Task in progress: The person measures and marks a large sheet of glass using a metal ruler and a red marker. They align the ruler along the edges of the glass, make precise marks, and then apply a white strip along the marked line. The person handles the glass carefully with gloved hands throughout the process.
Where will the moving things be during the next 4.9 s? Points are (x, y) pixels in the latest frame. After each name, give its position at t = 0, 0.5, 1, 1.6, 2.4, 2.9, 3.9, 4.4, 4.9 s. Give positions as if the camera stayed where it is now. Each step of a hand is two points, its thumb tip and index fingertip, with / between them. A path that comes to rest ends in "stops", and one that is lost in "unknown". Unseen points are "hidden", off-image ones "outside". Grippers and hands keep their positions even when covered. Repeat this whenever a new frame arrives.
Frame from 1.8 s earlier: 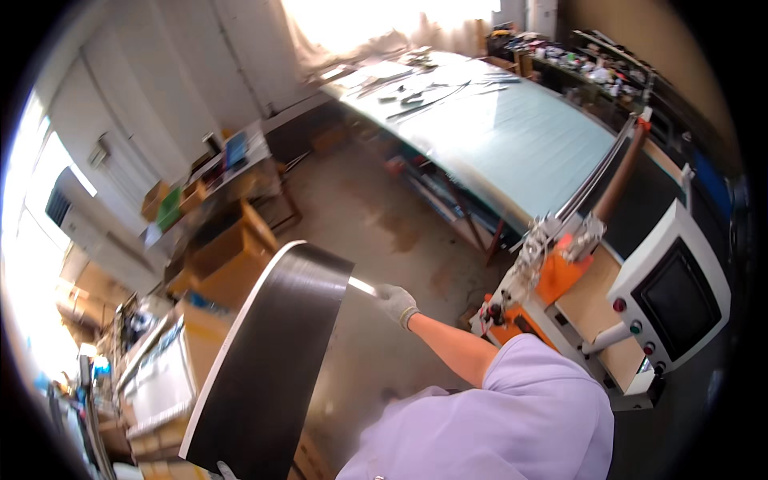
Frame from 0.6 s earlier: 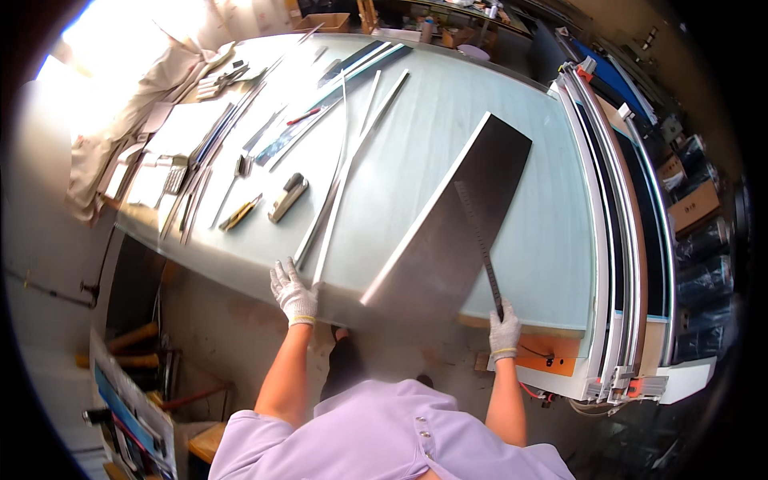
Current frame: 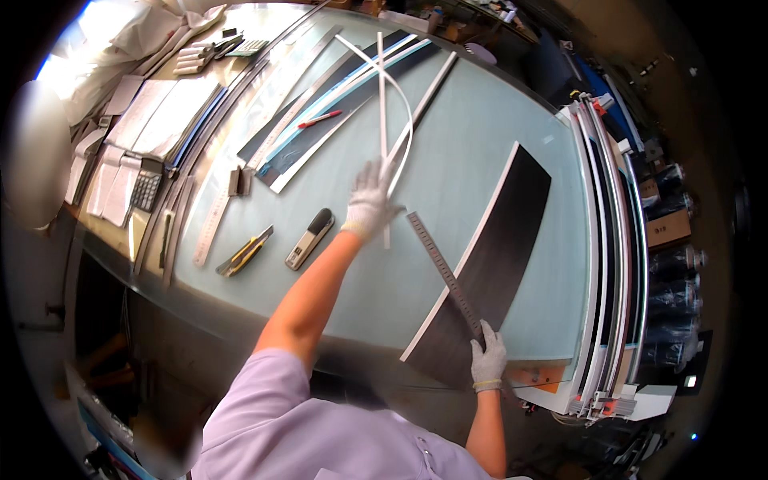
dark sheet with white edge: (490, 264) (490, 264) (490, 264) (490, 264) (515, 238) (498, 294) stops
steel ruler: (445, 274) (249, 269) (210, 170) (223, 218) (282, 157) (567, 278) (480, 331) (483, 324) (483, 324)
red and white pen: (319, 119) (319, 119) (319, 119) (329, 138) (481, 332) (556, 346) (539, 355) (538, 347) (540, 348)
left hand: (401, 208)/(392, 164) (221, 332)/(218, 337) (196, 261)/(183, 248) (194, 329)/(184, 316) (259, 317)/(250, 318) (461, 372)/(457, 366) (431, 307)/(434, 304) (428, 292)/(429, 287) (424, 292)/(425, 286)
right hand: (473, 345)/(483, 324) (380, 300)/(388, 273) (335, 226)/(339, 224) (339, 133)/(345, 136) (467, 327)/(480, 324) (542, 324)/(538, 320) (521, 352)/(528, 350) (520, 341)/(526, 340) (522, 341)/(528, 339)

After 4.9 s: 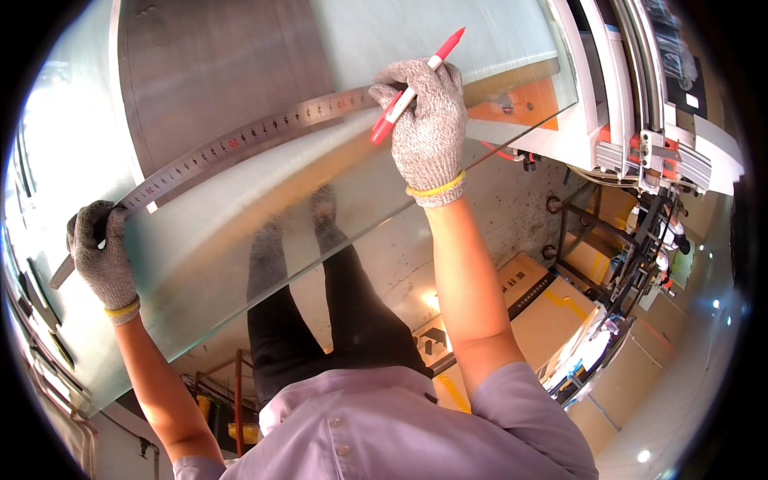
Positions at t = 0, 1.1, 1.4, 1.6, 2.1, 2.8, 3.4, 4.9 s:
steel ruler: (222, 148) (183, 173) (185, 171) (184, 174) (183, 174) (212, 160) (219, 152) (187, 175)
red and white pen: (416, 86) (371, 96) (372, 95) (365, 95) (364, 97) (383, 90) (408, 90) (367, 94)
left hand: (113, 213)/(106, 207) (130, 204)/(121, 203) (132, 204)/(122, 203) (130, 202)/(121, 204) (139, 199)/(127, 207) (130, 209)/(118, 210) (120, 212)/(114, 211) (144, 203)/(131, 206)
right hand: (371, 91)/(381, 80) (387, 106)/(401, 79) (391, 106)/(404, 78) (389, 107)/(401, 80) (391, 105)/(401, 77) (382, 105)/(394, 81) (370, 107)/(385, 80) (393, 102)/(416, 69)

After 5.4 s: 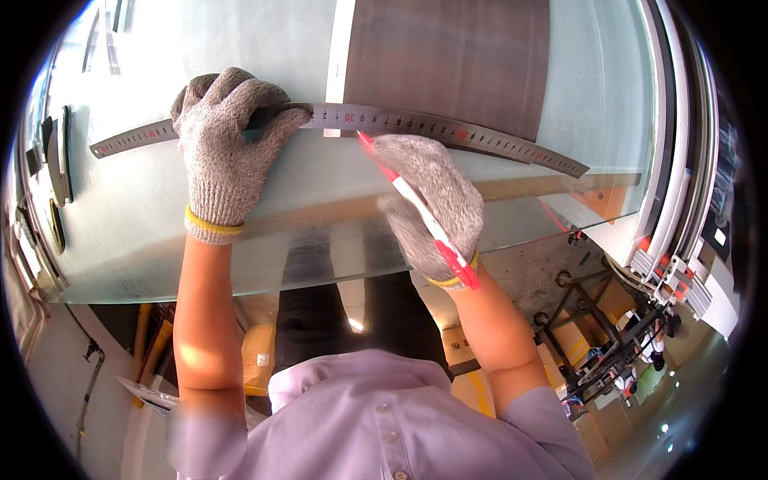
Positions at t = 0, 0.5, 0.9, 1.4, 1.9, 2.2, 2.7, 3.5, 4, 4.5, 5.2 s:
steel ruler: (350, 116) (348, 117) (349, 117) (347, 119) (383, 122) (384, 122) (377, 122) (360, 252) (112, 58) (102, 66) (102, 66)
red and white pen: (419, 209) (416, 191) (409, 190) (409, 190) (388, 195) (379, 197) (396, 193) (466, 252) (330, 136) (315, 146) (517, 202)
black marker: hidden hidden hidden hidden hidden hidden hidden hidden (29, 277) (42, 263) (622, 231)
left hand: (302, 113)/(280, 111) (304, 113)/(281, 111) (303, 114)/(281, 112) (300, 115)/(279, 112) (278, 119)/(264, 109) (268, 119)/(254, 106) (278, 120)/(264, 111) (211, 258)/(200, 250) (123, 208)/(109, 200) (63, 248)/(64, 250) (326, 228)/(318, 210)
right hand: (378, 202)/(385, 152) (360, 165)/(367, 148) (357, 158)/(364, 146) (357, 158)/(366, 147) (346, 159)/(356, 149) (340, 161)/(348, 147) (353, 154)/(359, 145) (429, 232)/(438, 223) (310, 123)/(304, 115) (303, 132)/(302, 126) (493, 153)/(487, 155)

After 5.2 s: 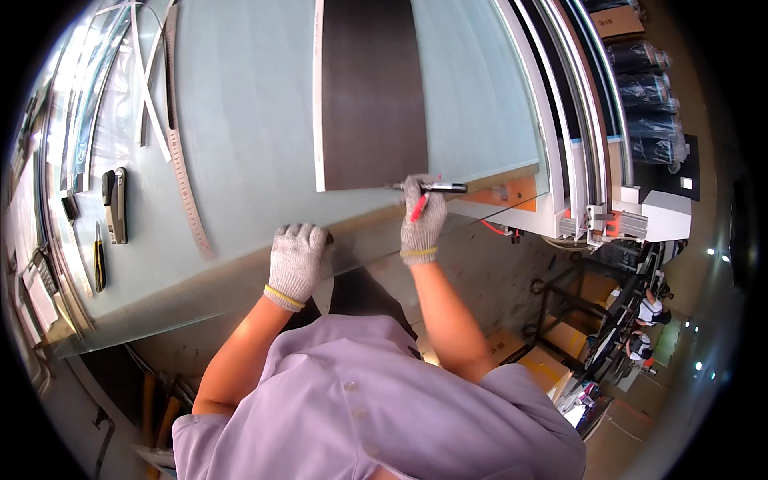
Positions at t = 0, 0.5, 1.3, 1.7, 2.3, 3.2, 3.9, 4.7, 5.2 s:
dark sheet with white edge: (370, 72) (370, 72) (370, 72) (370, 72) (354, 28) (335, 21) (276, 32) (334, 51) (227, 49)
steel ruler: (178, 156) (178, 156) (178, 156) (178, 156) (178, 156) (178, 156) (178, 156) (205, 192) (229, 148)
red and white pen: (420, 206) (414, 184) (400, 209) (305, 222) (356, 153) (285, 194) (444, 171) (445, 132) (269, 168)
black marker: (432, 187) (423, 178) (386, 209) (269, 232) (85, 313) hidden hidden (68, 309) (68, 309)
left hand: (325, 247)/(320, 236) (325, 227)/(318, 217) (346, 234)/(342, 226) (284, 247)/(281, 241) (96, 319)/(95, 324) (281, 227)/(272, 209) unknown
right hand: (401, 186)/(399, 189) (393, 176)/(399, 172) (373, 209)/(374, 206) (285, 222)/(289, 218) (339, 172)/(352, 130) (252, 188)/(259, 189) (426, 177)/(437, 158) (422, 133)/(442, 109) (252, 154)/(257, 136)

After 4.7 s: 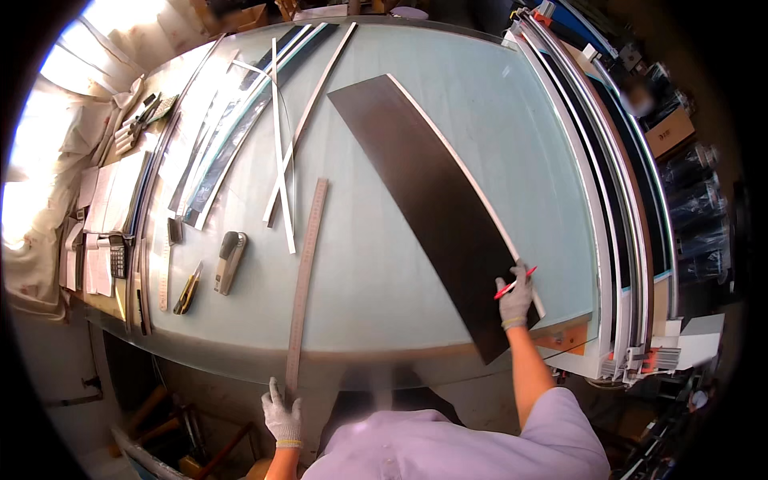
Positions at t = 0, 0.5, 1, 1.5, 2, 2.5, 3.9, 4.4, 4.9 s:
dark sheet with white edge: (438, 198) (362, 182) (365, 183) (374, 253) stops
steel ruler: (305, 286) (346, 265) (422, 215) (420, 296) (399, 295) (400, 296) (412, 294) stops
red and white pen: (515, 283) (375, 292) (481, 276) (471, 296) (469, 299) (473, 301) (464, 301) (455, 318) (430, 326)
left hand: (299, 401)/(273, 380) (332, 359)/(324, 353) (355, 335)/(330, 297) (344, 329)/(323, 295) (346, 333)/(326, 296) (347, 334)/(328, 297) (335, 328)/(322, 295) unknown
right hand: (496, 282)/(516, 263) (366, 278)/(371, 263) (462, 283)/(466, 258) (457, 309)/(454, 290) (455, 313)/(450, 292) (459, 314)/(454, 293) (445, 309)/(445, 293) (435, 314)/(443, 298) (408, 312)/(414, 308)

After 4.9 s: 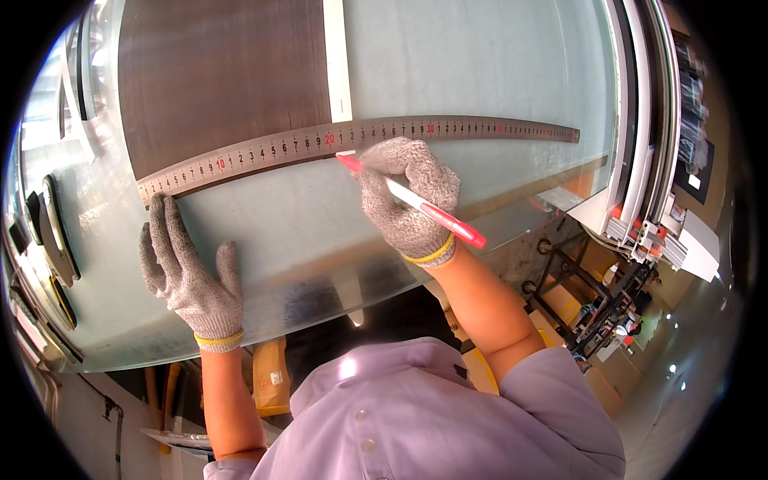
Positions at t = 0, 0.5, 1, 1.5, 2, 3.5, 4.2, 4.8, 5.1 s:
dark sheet with white edge: (230, 66) (230, 66) (230, 66) (230, 66) (230, 66) (230, 66) (230, 66) hidden outside
steel ruler: (366, 132) (366, 132) (365, 132) (365, 127) (385, 113) (58, 273) (21, 231) stops
red and white pen: (412, 200) (406, 203) (406, 195) (434, 190) (548, 171) (121, 298) (76, 342) (46, 323) (46, 323)
right hand: (353, 172)/(366, 164) (348, 169)/(362, 166) (348, 171)/(363, 165) (382, 155)/(393, 135) (498, 144)/(523, 118) (131, 260)/(109, 254) (110, 317)/(92, 313) (221, 138)/(231, 76) (305, 163)/(333, 107)

